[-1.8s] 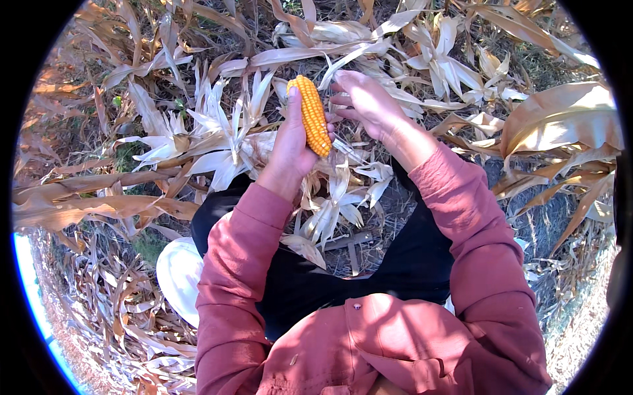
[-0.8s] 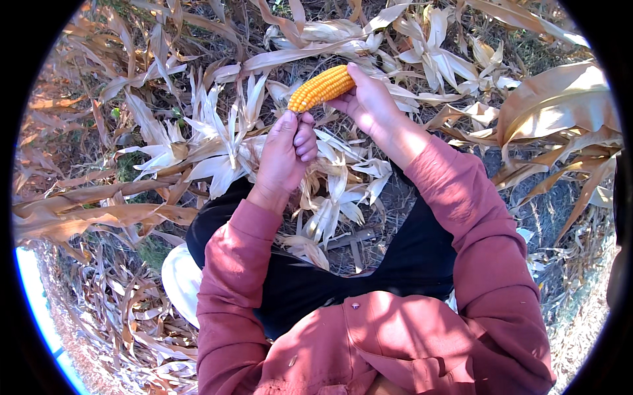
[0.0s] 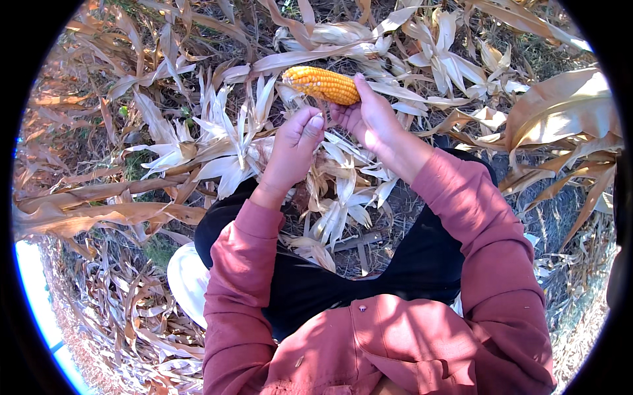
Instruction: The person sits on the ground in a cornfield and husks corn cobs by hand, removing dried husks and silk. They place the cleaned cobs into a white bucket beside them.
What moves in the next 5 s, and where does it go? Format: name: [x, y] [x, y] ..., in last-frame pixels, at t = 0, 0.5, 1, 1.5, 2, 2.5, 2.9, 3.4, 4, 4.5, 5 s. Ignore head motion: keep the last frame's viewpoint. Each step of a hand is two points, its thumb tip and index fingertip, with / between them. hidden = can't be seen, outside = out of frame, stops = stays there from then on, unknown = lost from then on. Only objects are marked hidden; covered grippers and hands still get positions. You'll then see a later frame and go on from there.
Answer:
long yellow corn cob: [322, 85] [341, 58] [335, 68] [331, 76] [501, 206] hidden hidden hidden hidden hidden hidden
short ear of corn: hidden hidden hidden hidden hidden hidden hidden hidden [324, 47] [324, 47] [323, 70]
long dried corn leaf: [283, 60] [283, 60] [283, 60] [283, 60] [283, 60] [283, 60] [283, 60] [283, 60] [309, 101] [307, 123] [307, 123]
left hand: [326, 122]/[328, 127] [318, 131]/[324, 142] [234, 109]/[240, 103] [225, 91]/[237, 89] [262, 104]/[266, 104] [281, 119]/[282, 117] [299, 143]/[297, 133] [303, 205]/[310, 163] [301, 208]/[309, 164] [304, 213]/[313, 171] [307, 211]/[313, 173]
right hand: [359, 76]/[338, 85] [379, 58]/[357, 70] [370, 63]/[355, 76] [360, 65]/[356, 77] [528, 221]/[521, 207] [552, 290]/[550, 287] [423, 100]/[423, 94] [350, 53]/[352, 32] [343, 127]/[343, 126] [332, 81]/[341, 76] [338, 75]/[344, 73]

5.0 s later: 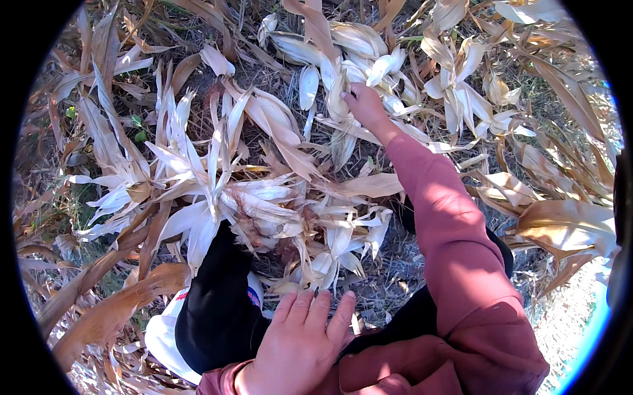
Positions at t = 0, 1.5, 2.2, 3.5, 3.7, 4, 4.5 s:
short ear of corn: [337, 96] [426, 290] [435, 345] [421, 360] [404, 364] [265, 312] [296, 294]
left hand: [340, 336]/[350, 296] [364, 223]/[336, 201] [359, 228]/[354, 217] [322, 197]/[338, 187] [297, 189]/[316, 189] [157, 169]/[168, 165] [205, 181]/[223, 175]
right hand: [343, 94]/[348, 92] [420, 191]/[418, 148] [370, 234]/[379, 209] [385, 234]/[367, 229] [371, 258]/[354, 258] [351, 316]/[351, 297] [363, 262]/[372, 199]

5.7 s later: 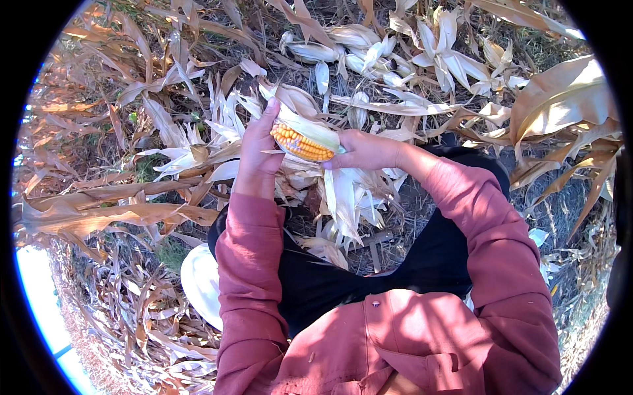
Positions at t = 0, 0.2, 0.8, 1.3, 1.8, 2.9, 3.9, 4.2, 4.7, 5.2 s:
short ear of corn: [305, 141] [313, 137] [328, 116] [336, 96] [355, 74] [348, 103] [346, 96] [344, 97] [341, 97] [357, 76]
pale corn husk bundle: hidden hidden hidden [295, 116] [318, 106] [345, 139] [349, 129] [368, 157] [368, 157] hidden
left hand: [272, 100]/[286, 105] [280, 102]/[301, 107] [288, 108]/[309, 105] [255, 106]/[287, 96] [256, 105]/[241, 107] [356, 138]/[348, 127] [363, 140]/[338, 105] [352, 123]/[349, 110] [340, 119]/[346, 131] [292, 132]/[281, 138]
right hand: [325, 167]/[318, 149] [327, 160]/[321, 134] [312, 118]/[325, 95] [351, 65]/[339, 80] [358, 48]/[368, 54] [339, 68]/[335, 86] [350, 54]/[351, 71] [346, 59]/[350, 68] [333, 75]/[346, 71] [378, 43]/[366, 59]

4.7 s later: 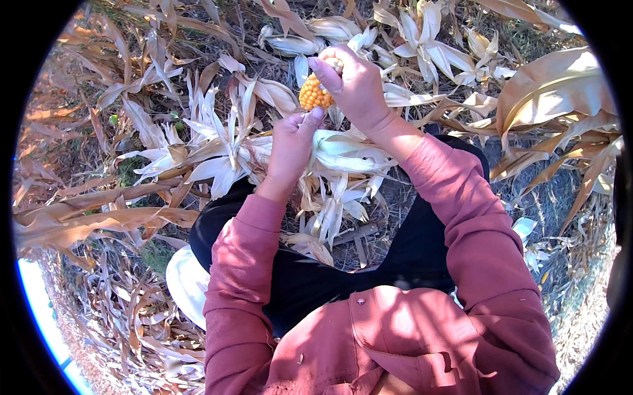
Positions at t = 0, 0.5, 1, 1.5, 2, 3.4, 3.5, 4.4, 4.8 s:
short ear of corn: [318, 89] [336, 67] [347, 110] [563, 287] hidden hidden hidden hidden hidden
large ear of corn with reddish silk: hidden hidden hidden hidden hidden [328, 52] [328, 53] [299, 94] [309, 94]
left hand: [318, 112]/[325, 124] [270, 127]/[259, 133] [266, 114]/[251, 103] [282, 140]/[271, 127] [285, 145]/[271, 130] [303, 148]/[289, 125] [303, 143]/[287, 119] [302, 106]/[305, 101] [306, 113]/[312, 110]
right hand: [309, 65]/[323, 61] [358, 33]/[346, 49] [360, 80]/[359, 91] [560, 280]/[557, 279] [491, 134]/[484, 132] [347, 45]/[356, 60] [350, 46]/[359, 61] [310, 98]/[320, 88] [313, 101]/[320, 97]

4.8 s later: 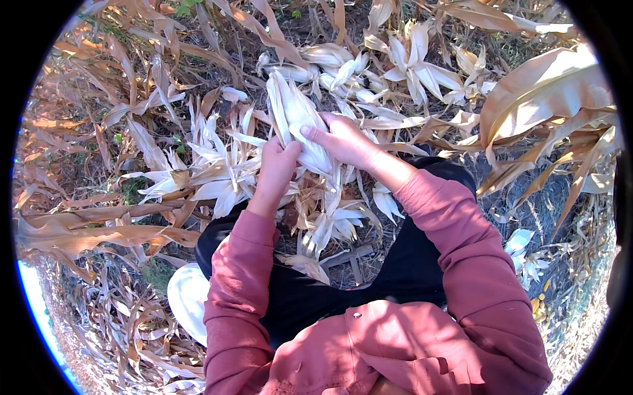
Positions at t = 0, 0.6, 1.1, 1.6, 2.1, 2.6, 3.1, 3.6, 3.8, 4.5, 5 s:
large ear of corn with reddish silk: [300, 123] [315, 123] [328, 102] [309, 115] [309, 115] [206, 128] [283, 110] [301, 119] [261, 114] [230, 124] [306, 131]
left hand: [297, 141]/[304, 138] [288, 134]/[285, 133] [269, 135]/[267, 143] [308, 148]/[293, 133] [313, 150]/[299, 138] [232, 128]/[245, 119] [294, 140]/[272, 131] [307, 149]/[286, 140] [292, 132]/[281, 125] [266, 126]/[258, 124] [325, 162]/[310, 137]
right hand: [303, 131]/[311, 126] [311, 118]/[318, 111] [320, 101]/[336, 94] [300, 116]/[318, 107] [307, 111]/[308, 105] [323, 119]/[331, 126] [308, 103]/[312, 98] [315, 106]/[316, 109] [316, 108]/[309, 116] [331, 119]/[335, 109] [314, 110]/[313, 104]

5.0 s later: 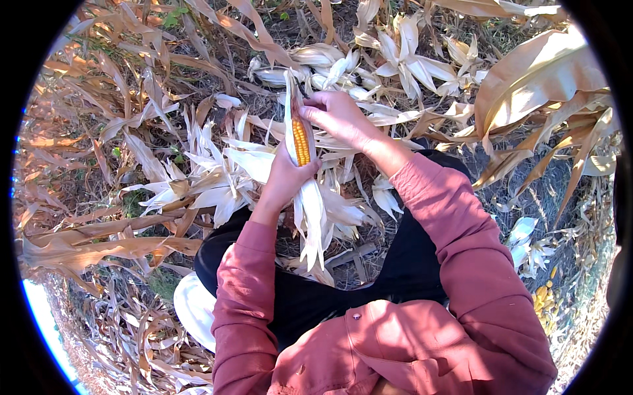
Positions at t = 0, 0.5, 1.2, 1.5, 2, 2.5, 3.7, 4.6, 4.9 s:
large ear of corn with reddish silk: [299, 133] [265, 126] [283, 134] [309, 151] [310, 134] [309, 120] [241, 111] [296, 124] [328, 106]
corn husk bundle with silk: hidden hidden hidden hidden hidden hidden [295, 183] [321, 215] [200, 145]
left hand: [320, 163]/[304, 139] [300, 149]/[285, 133] [301, 160]/[296, 143] [319, 186]/[322, 160] [314, 162]/[298, 137] [311, 156]/[304, 138] [264, 135]/[262, 135] [331, 176]/[325, 161] [214, 127]/[176, 121]
right hand: [304, 112]/[304, 106] [318, 106]/[320, 116] [301, 121]/[306, 110] [296, 123]/[307, 126] [319, 86]/[319, 98] [328, 81]/[321, 98] [319, 172]/[310, 165] [291, 143]/[302, 112] [316, 119]/[331, 90]

